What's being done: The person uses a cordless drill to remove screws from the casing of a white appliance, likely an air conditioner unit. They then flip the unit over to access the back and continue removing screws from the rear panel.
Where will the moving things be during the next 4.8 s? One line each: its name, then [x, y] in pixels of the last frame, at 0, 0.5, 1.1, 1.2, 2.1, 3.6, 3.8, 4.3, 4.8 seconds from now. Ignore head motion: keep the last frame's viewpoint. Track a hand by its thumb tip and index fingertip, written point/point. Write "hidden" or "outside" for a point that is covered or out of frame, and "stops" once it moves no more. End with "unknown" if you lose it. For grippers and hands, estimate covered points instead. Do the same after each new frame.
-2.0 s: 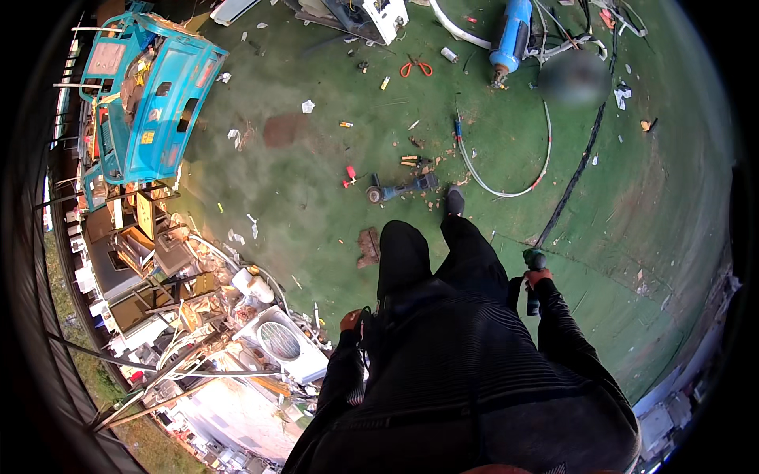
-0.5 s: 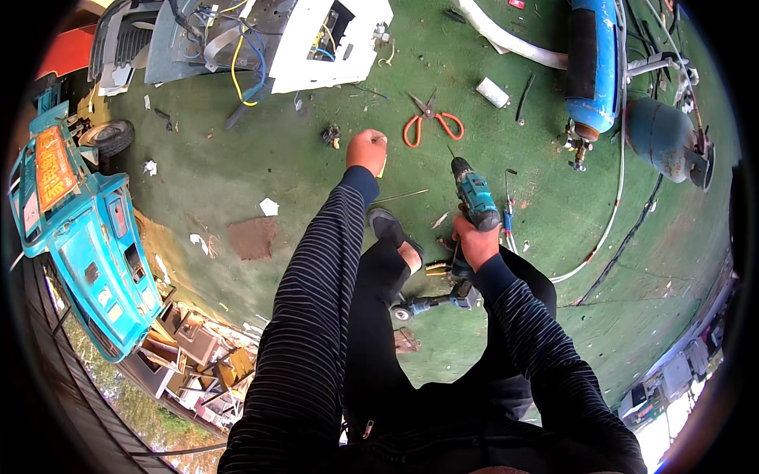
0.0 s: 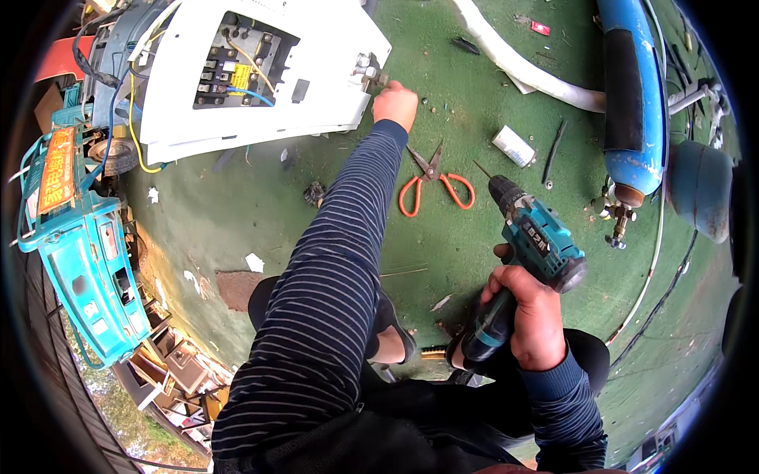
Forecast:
teal cordless drill: [531, 243] [483, 201] [593, 158] [592, 165] [435, 205] [459, 168] [465, 146] [453, 142] [451, 142]
white air conditioner unit: [249, 73] [249, 73] [249, 73] [249, 73] [249, 73] [249, 73] [263, 55] [262, 36] [254, 47]
left hand: [401, 103]/[399, 99] [396, 139]/[395, 131] [430, 133]/[426, 130] [439, 132]/[435, 131] [345, 149]/[354, 151] [328, 133]/[314, 136] [321, 117]/[313, 107] [300, 93]/[297, 91] [289, 102]/[287, 99]
right hand: [501, 272]/[496, 253] [453, 231]/[448, 212] [564, 162]/[555, 151] [560, 169]/[551, 157] [416, 234]/[408, 225] [436, 188]/[429, 188] [438, 161]/[433, 162] [425, 155]/[422, 157] [421, 158]/[418, 159]

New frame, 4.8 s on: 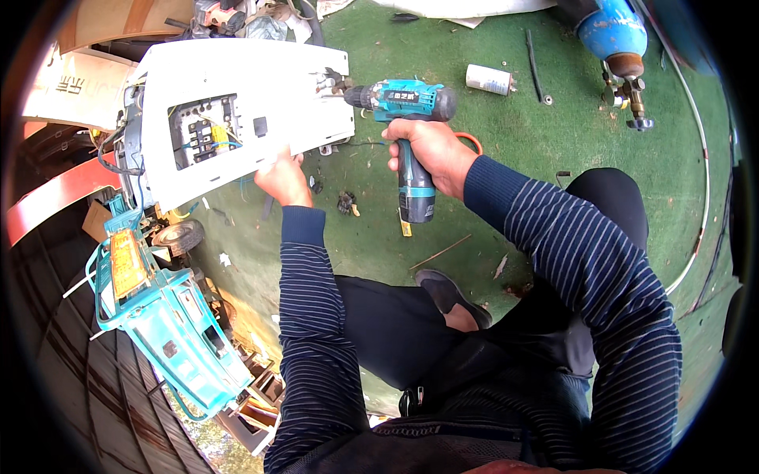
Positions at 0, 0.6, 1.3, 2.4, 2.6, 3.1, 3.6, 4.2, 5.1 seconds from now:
teal cordless drill: [408, 107] [420, 82] [430, 74] [429, 54] [434, 48] [441, 42] [465, 31] [466, 25] [439, 37]
left hand: [282, 140]/[280, 139] [277, 134]/[274, 131] [284, 133]/[284, 133] [169, 138]/[132, 127] [189, 124]/[163, 121] [176, 99]/[165, 98] [155, 113]/[150, 113] [159, 101]/[153, 105] [156, 110]/[151, 113]
right hand: [387, 133]/[388, 135] [397, 104]/[396, 107] [407, 99]/[405, 102] [405, 77]/[402, 80] [413, 68]/[410, 72] [417, 62]/[414, 65] [440, 46]/[436, 49] [441, 40]/[437, 44] [414, 54]/[410, 58]

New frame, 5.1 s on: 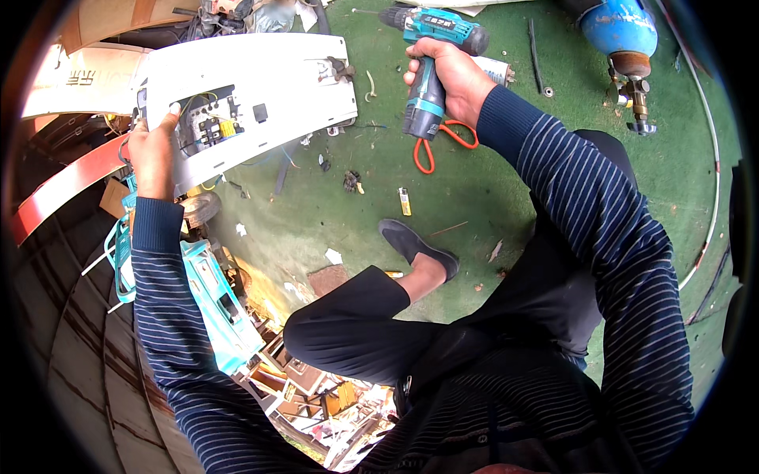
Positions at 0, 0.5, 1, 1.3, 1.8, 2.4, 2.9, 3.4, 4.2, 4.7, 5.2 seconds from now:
teal cordless drill: [436, 33] [442, 31] [429, 38] [425, 45] [401, 64] [412, 82] [411, 84] [404, 76] [396, 69] [391, 62] [392, 57]
right hand: [411, 51]/[408, 54] [417, 49]/[415, 52] [403, 58]/[403, 62] [402, 65]/[399, 69] [384, 90]/[383, 92] [398, 105]/[400, 107] [400, 104]/[396, 109] [393, 97]/[388, 102] [386, 89]/[382, 96] [383, 87]/[385, 91] [384, 81]/[391, 84]

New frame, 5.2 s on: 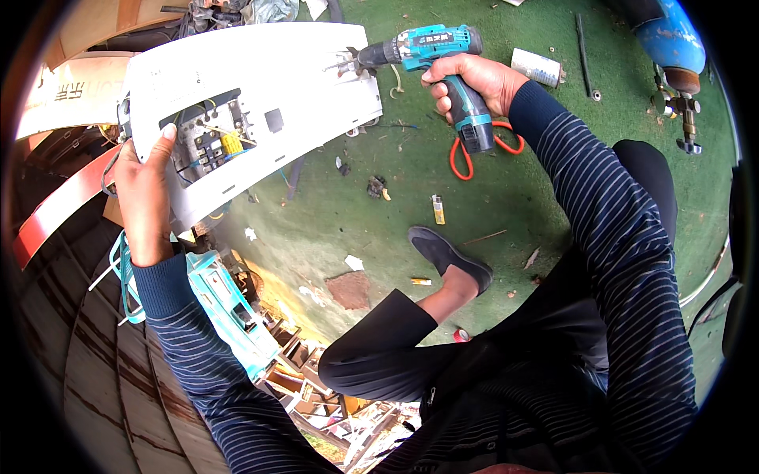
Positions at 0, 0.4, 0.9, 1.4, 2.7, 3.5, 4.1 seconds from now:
left hand: [168, 131]/[163, 124] [169, 133]/[164, 125] [167, 132]/[162, 122] [169, 138]/[160, 125] [171, 136]/[161, 122] [184, 151]/[180, 135] [181, 149]/[175, 136]
right hand: [426, 78]/[433, 82] [426, 76]/[431, 83] [430, 61]/[428, 69] [426, 76]/[425, 82] [417, 81]/[420, 85] [417, 85]/[418, 88] [416, 92]/[423, 94]

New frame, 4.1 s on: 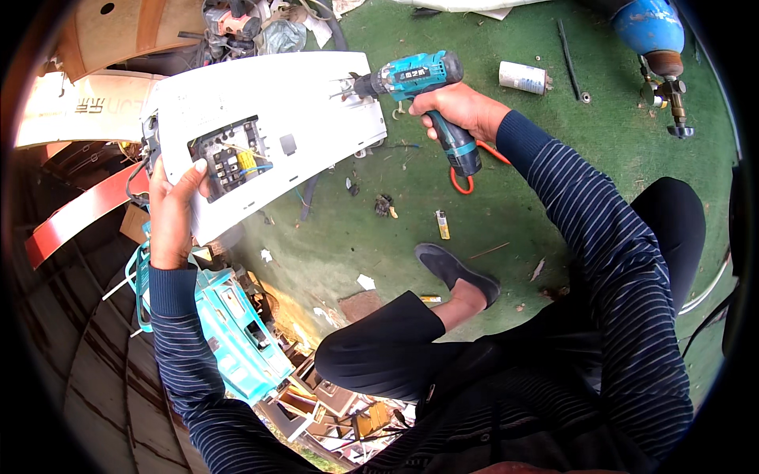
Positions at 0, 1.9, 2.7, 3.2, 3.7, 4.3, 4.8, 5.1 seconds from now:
teal cordless drill: [417, 78] [554, 59] [525, 50] [544, 46] [596, 83] [499, 46] [452, 90] [454, 98]
left hand: [202, 162]/[196, 150] [372, 130]/[357, 126] [373, 131]/[365, 127] [361, 130]/[350, 129] [425, 106]/[420, 104] [414, 93]/[414, 94] [386, 111]/[393, 106] [376, 115]/[384, 109]
right hand: [412, 111]/[419, 112] [530, 90]/[541, 112] [495, 82]/[505, 109] [500, 76]/[499, 94] [566, 45]/[579, 77] [489, 83]/[497, 95] [449, 126]/[455, 131] [448, 131]/[454, 135]

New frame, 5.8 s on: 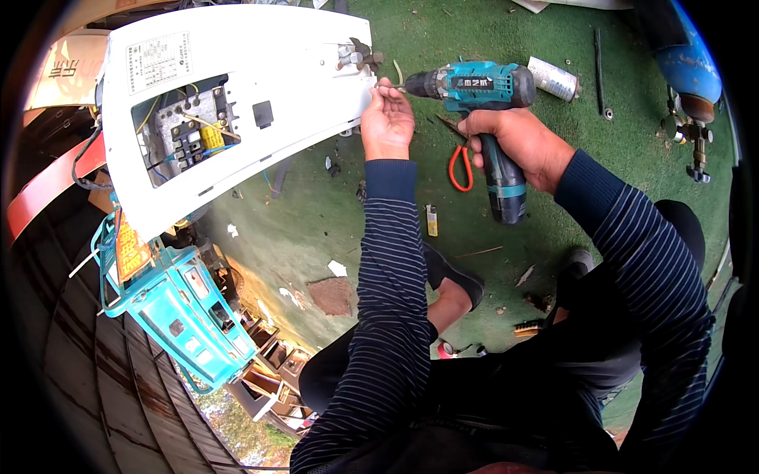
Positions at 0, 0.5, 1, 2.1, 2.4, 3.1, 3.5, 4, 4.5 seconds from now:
teal cordless drill: [479, 92] [463, 98] [460, 79] [463, 74] [498, 28] [533, 6] [560, 13] [548, 14] [497, 47]
left hand: [367, 86]/[379, 80] [363, 85]/[373, 78] [368, 86]/[377, 81] [427, 165]/[427, 164] [444, 138]/[440, 137] [423, 124]/[420, 124] [455, 68]/[449, 68] [456, 72]/[454, 76] [423, 139]/[423, 140]
right hand: [464, 126]/[466, 133] [444, 123]/[442, 126] [445, 101]/[443, 108] [450, 96]/[454, 100] [473, 54]/[479, 63] [559, 50]/[564, 54] [549, 37]/[555, 36] [532, 27]/[538, 41] [492, 75]/[511, 80]

